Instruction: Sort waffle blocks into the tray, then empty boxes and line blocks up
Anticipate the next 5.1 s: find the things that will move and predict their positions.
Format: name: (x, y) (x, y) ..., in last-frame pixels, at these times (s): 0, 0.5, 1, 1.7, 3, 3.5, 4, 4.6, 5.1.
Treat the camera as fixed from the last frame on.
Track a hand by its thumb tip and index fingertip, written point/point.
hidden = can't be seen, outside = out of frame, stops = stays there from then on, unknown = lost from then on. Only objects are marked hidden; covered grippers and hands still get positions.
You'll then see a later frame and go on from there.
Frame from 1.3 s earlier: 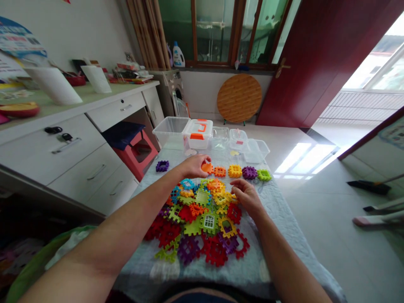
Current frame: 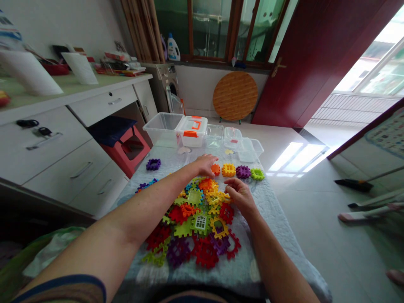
orange waffle block: (210, 186) (210, 186) (206, 184) (215, 177) (213, 169) stops
light blue waffle frame block: (178, 184) (178, 184) (178, 184) (178, 184) (178, 184) (178, 184) (178, 184) (181, 184) (184, 173)
left hand: (212, 177)/(217, 161) (196, 187)/(202, 182) (197, 189)/(205, 184) (145, 207)/(148, 189) (140, 190)/(143, 185) (158, 193)/(168, 185) (161, 187)/(166, 184) (179, 184)/(180, 179) (183, 173)/(186, 166)
right hand: (226, 189)/(224, 185) (225, 191)/(221, 188) (206, 192)/(203, 182) (218, 187)/(212, 175) (220, 192)/(218, 189) stops

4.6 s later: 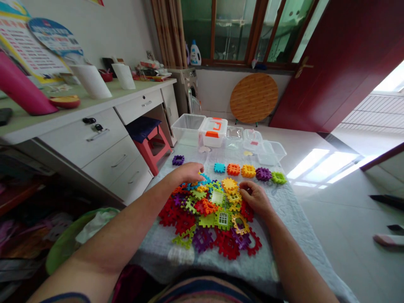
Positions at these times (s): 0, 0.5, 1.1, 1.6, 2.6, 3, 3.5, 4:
light blue waffle frame block: (204, 179) (207, 170) (194, 176) (196, 177) (198, 180) (207, 166) (221, 164) (222, 166)
left hand: (202, 179)/(202, 175) (206, 170)/(209, 164) (189, 181)/(199, 175) (189, 183)/(200, 174) (198, 189)/(198, 181) (206, 175)/(211, 163) (219, 171)/(225, 155) (219, 174)/(224, 161)

